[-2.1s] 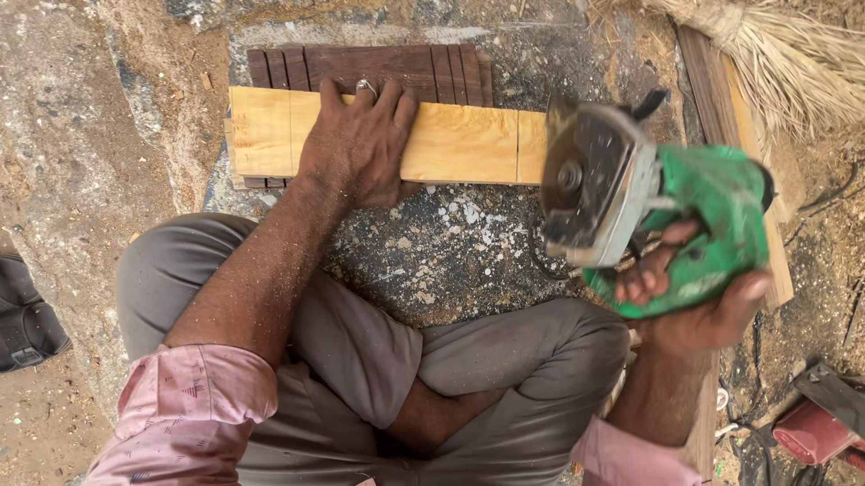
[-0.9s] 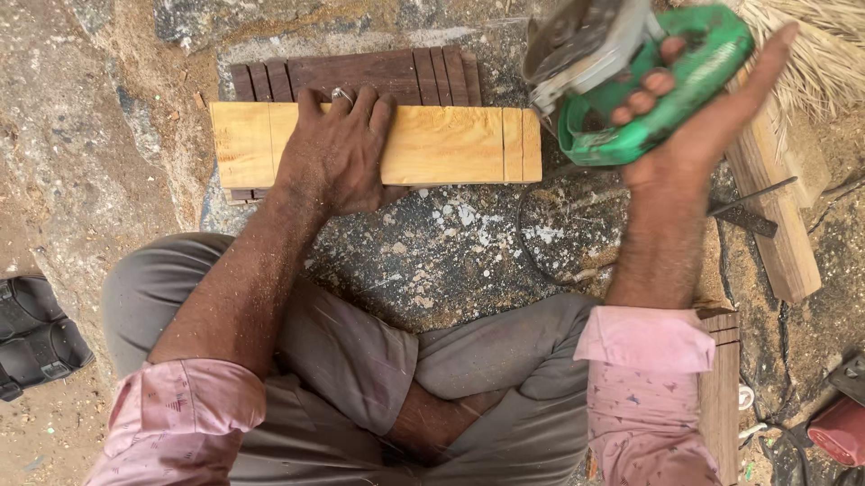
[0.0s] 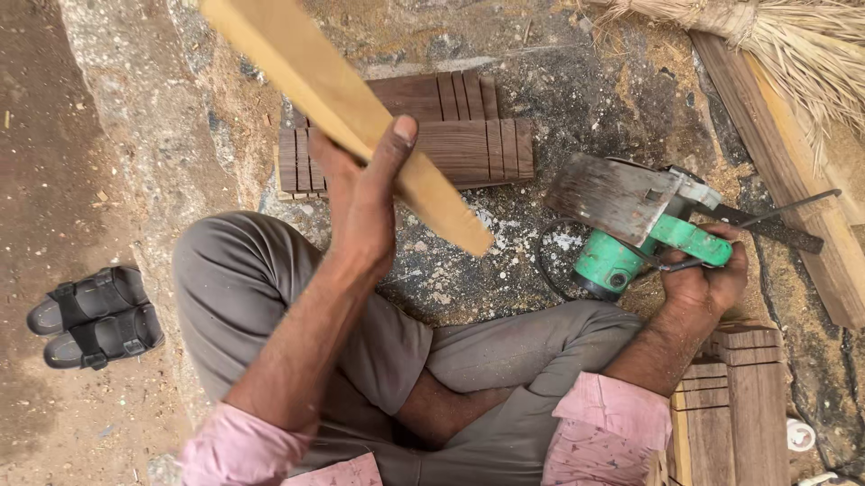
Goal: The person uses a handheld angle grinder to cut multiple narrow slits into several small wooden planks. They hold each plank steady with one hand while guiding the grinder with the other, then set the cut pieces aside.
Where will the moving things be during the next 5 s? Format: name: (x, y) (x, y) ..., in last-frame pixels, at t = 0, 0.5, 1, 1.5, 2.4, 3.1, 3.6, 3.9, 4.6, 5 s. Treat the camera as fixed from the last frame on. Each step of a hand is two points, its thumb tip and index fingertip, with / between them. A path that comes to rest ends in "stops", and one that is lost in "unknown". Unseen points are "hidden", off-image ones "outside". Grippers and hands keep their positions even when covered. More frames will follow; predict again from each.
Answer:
green handheld power cutter: (635, 220) (633, 221) (678, 221) (596, 213) (595, 193) (592, 183) (589, 174) (588, 166) (584, 139) (585, 122)
yellow wooden plank: (351, 115) (398, 157) (398, 150) (393, 151) (400, 148) stops
left hand: (398, 139)/(342, 114) (437, 162)/(399, 189) (428, 207)/(403, 105) (438, 197)/(408, 111) (437, 193)/(411, 109) (434, 192)/(410, 107) stops
right hand: (738, 239)/(736, 234) (733, 239)/(733, 236) (789, 244)/(738, 244) (659, 256)/(624, 238) (647, 249)/(614, 241) (645, 235)/(613, 231) (644, 219)/(611, 221) (643, 210)/(613, 211) (644, 175)/(608, 186) (643, 152)/(605, 167)

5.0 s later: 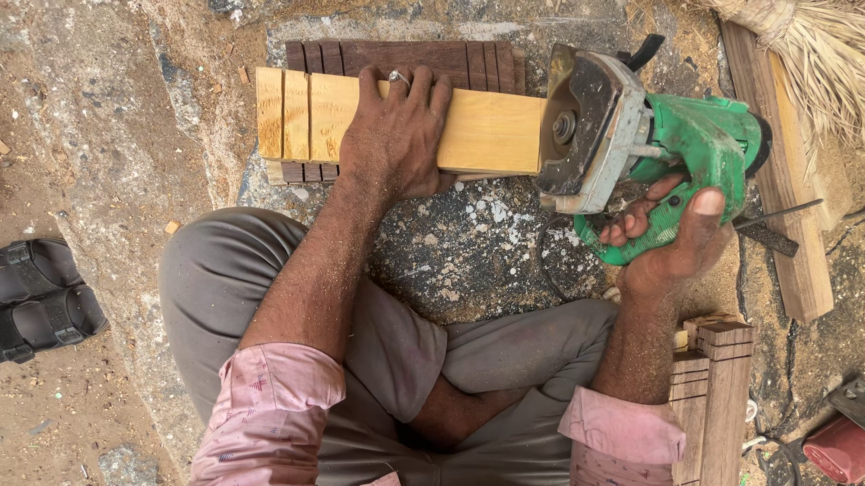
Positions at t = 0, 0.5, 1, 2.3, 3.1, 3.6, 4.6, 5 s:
green handheld power cutter: (651, 143) (654, 113) (668, 225) (656, 163) (613, 251) (618, 255) (632, 230) (770, 245)
yellow wooden plank: (418, 124) (417, 125) (409, 126) (408, 132) (692, 483) (646, 470) (720, 438) (720, 438)
brown slotted wooden plank: (311, 171) (311, 171) (311, 171) (311, 171) (311, 171) (311, 171) (452, 110) (438, 154)
left hand: (450, 179)/(434, 80) (450, 176)/(433, 78) (452, 180)/(431, 80) (450, 186)/(428, 86) outside/(767, 479) outside (421, 150)/(418, 78) (433, 184)/(453, 119)
right hand: (720, 197)/(659, 194) (731, 143)/(665, 149) (753, 292)/(680, 257) (798, 174)/(750, 139) (668, 264)/(653, 254) (678, 269)/(657, 257) (726, 262)/(720, 255) (861, 344)/(777, 294)

